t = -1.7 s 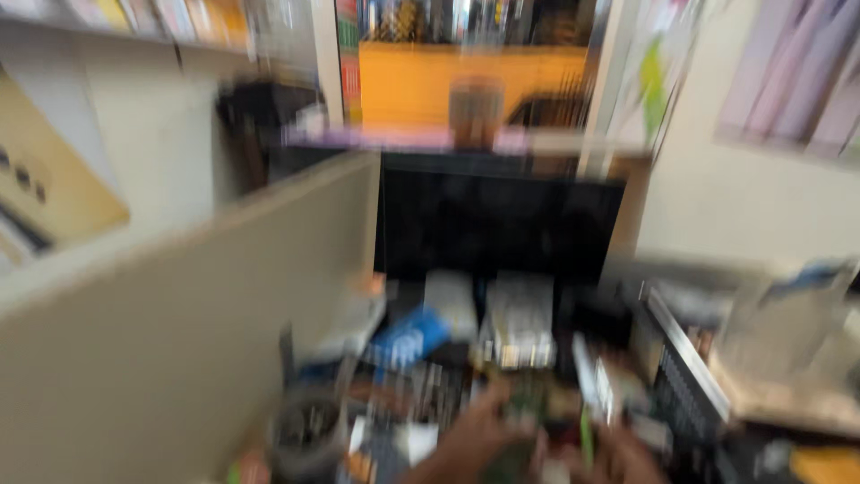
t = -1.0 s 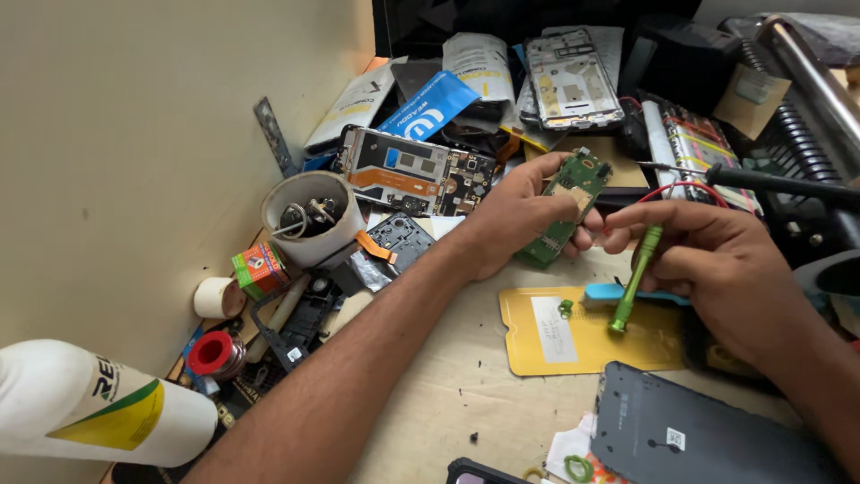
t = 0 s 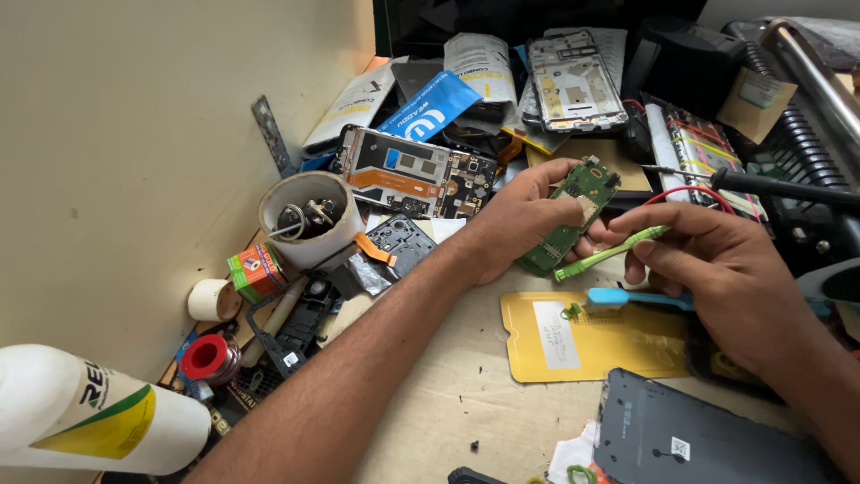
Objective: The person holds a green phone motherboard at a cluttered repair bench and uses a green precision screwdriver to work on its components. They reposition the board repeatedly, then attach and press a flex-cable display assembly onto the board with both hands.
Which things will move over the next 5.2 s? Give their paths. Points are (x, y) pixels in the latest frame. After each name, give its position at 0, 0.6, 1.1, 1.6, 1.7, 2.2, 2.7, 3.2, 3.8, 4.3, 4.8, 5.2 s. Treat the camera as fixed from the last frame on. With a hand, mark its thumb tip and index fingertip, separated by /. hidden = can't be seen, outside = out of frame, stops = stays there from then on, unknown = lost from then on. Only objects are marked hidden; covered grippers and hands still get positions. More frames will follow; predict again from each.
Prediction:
green precision screwdriver: (618, 250) (649, 250) (652, 246) (656, 245) (651, 246) (707, 238) (688, 248) stops
right hand: (648, 253)/(617, 231) (654, 232)/(634, 195) (620, 274)/(594, 238) (620, 268)/(608, 220) (622, 261)/(610, 218) (676, 220)/(626, 208) (640, 237)/(605, 236) stops

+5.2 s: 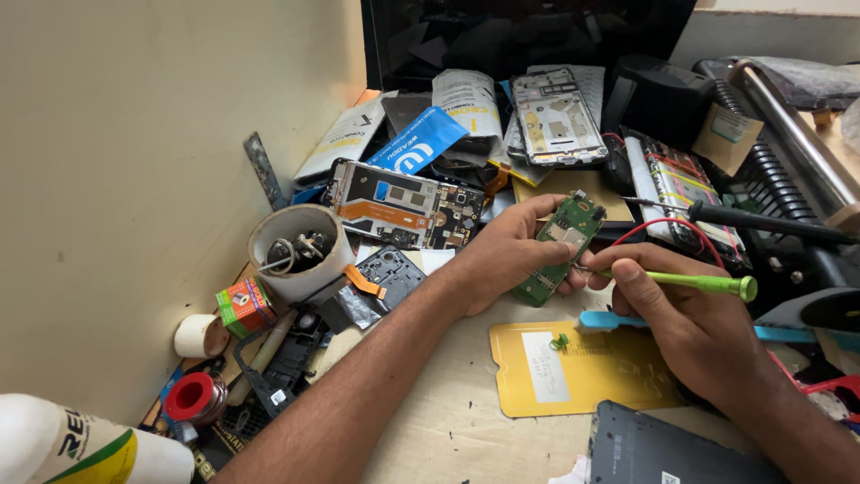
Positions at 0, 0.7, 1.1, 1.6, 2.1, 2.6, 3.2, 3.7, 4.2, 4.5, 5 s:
green precision screwdriver: (672, 278) (675, 280) (672, 280) (668, 280) (663, 285) (660, 290) (658, 291) (663, 291) (658, 291) (659, 293) (676, 281)
right hand: (623, 270)/(594, 268) (625, 271)/(595, 267) (621, 272)/(593, 266) (610, 278)/(606, 265) (609, 284)/(603, 263) (605, 289)/(597, 264) (603, 290)/(594, 266) (606, 288)/(596, 265) (604, 290)/(595, 268) (603, 290)/(597, 265) (626, 268)/(612, 265)

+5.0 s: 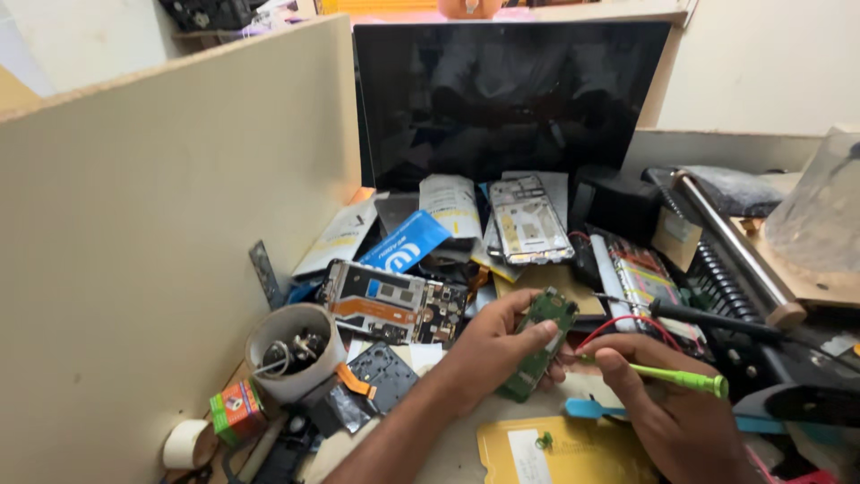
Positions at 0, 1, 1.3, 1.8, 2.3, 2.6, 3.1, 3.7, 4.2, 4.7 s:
green phone motherboard: (537, 346) (547, 359) (543, 358) (540, 358) (550, 351) (549, 348) (529, 324) (526, 328) (536, 332) (540, 337)
green precision screwdriver: (654, 372) (663, 348) (647, 365) (639, 372) (659, 395) (649, 410) (630, 416) (541, 481) stops
left hand: (554, 327)/(566, 310) (561, 343)/(567, 311) (558, 340)/(567, 312) (557, 344)/(575, 315) (563, 336)/(574, 306) (559, 334)/(569, 302) (533, 309)/(538, 284) (538, 313)/(541, 286) (545, 320)/(550, 290) (551, 325)/(556, 294)
right hand: (607, 360)/(594, 355) (629, 345)/(605, 322) (605, 360)/(585, 328) (601, 361)/(585, 329) (618, 356)/(600, 334) (612, 362)/(597, 339) (594, 379)/(584, 358) (610, 409)/(574, 380) (579, 467)/(559, 437) (575, 443)/(570, 424)

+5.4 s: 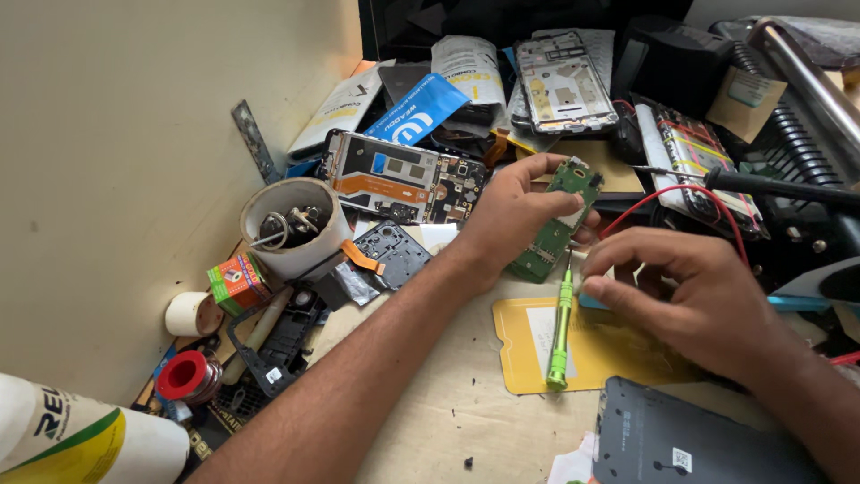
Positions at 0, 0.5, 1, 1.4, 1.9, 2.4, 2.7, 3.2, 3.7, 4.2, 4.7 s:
green rubber band: hidden (603, 255) (614, 242) (603, 241) (605, 245) (605, 252) (604, 251) (606, 249) (604, 251) stops
left hand: (578, 201)/(585, 173) (596, 225)/(597, 167) (606, 255)/(614, 168) (606, 254)/(614, 172) (609, 255)/(618, 172) (602, 248)/(616, 151) (602, 248)/(616, 158) (602, 247)/(615, 161) stops
right hand: (598, 291)/(591, 273) (617, 264)/(604, 246) (626, 255)/(615, 236) (621, 258)/(618, 240) (624, 258)/(617, 241) (622, 261)/(613, 242) (621, 263)/(611, 243) (619, 263)/(610, 245) (618, 266)/(610, 251) stops

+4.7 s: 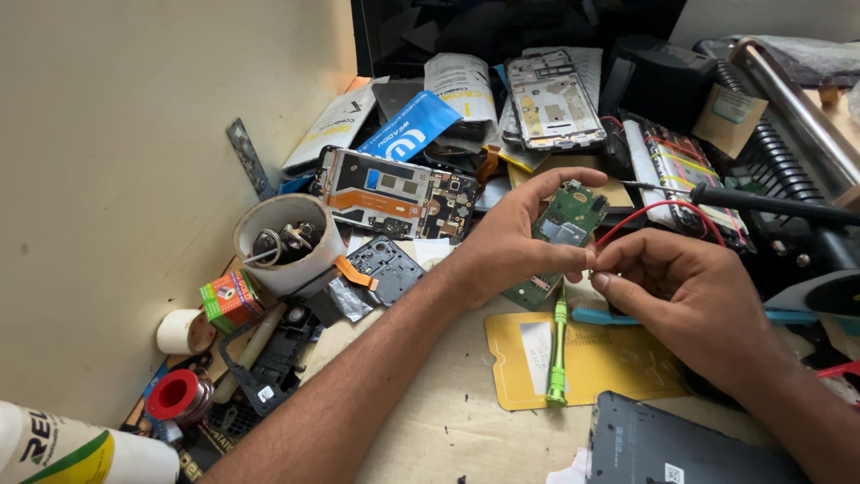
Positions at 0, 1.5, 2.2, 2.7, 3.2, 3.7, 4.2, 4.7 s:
green rubber band: (591, 270) (587, 278) (587, 276) (596, 275) (601, 272) (609, 269) (608, 260) (607, 260)

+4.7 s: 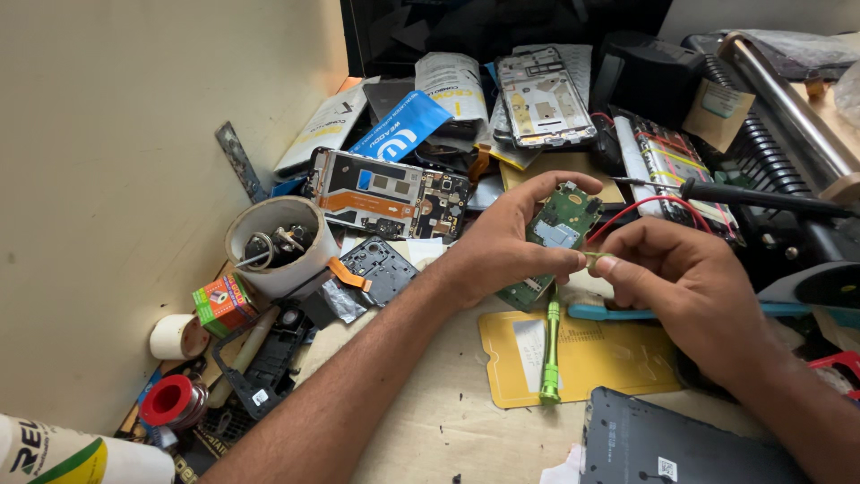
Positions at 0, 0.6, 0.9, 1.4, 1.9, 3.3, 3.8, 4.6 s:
green phone motherboard: (551, 246) (551, 246) (548, 246) (531, 225) (545, 239) (566, 247) (574, 249) (585, 260)
green rubber band: (595, 254) (594, 257) (581, 266) (581, 261) (585, 259) (635, 219) (637, 216) hidden
left hand: (583, 267)/(599, 189) (585, 271)/(599, 189) (576, 266)/(591, 191) (566, 230)/(557, 179) (579, 251)/(584, 191) (583, 247)/(586, 206) (589, 229)/(607, 216) (599, 254)/(602, 251)
right hand: (605, 267)/(600, 265) (602, 273)/(596, 267) (595, 293)/(583, 281) (628, 301)/(613, 314) (619, 291)/(592, 285) (609, 260)/(631, 187) (612, 253)/(633, 186) (599, 275)/(606, 235)

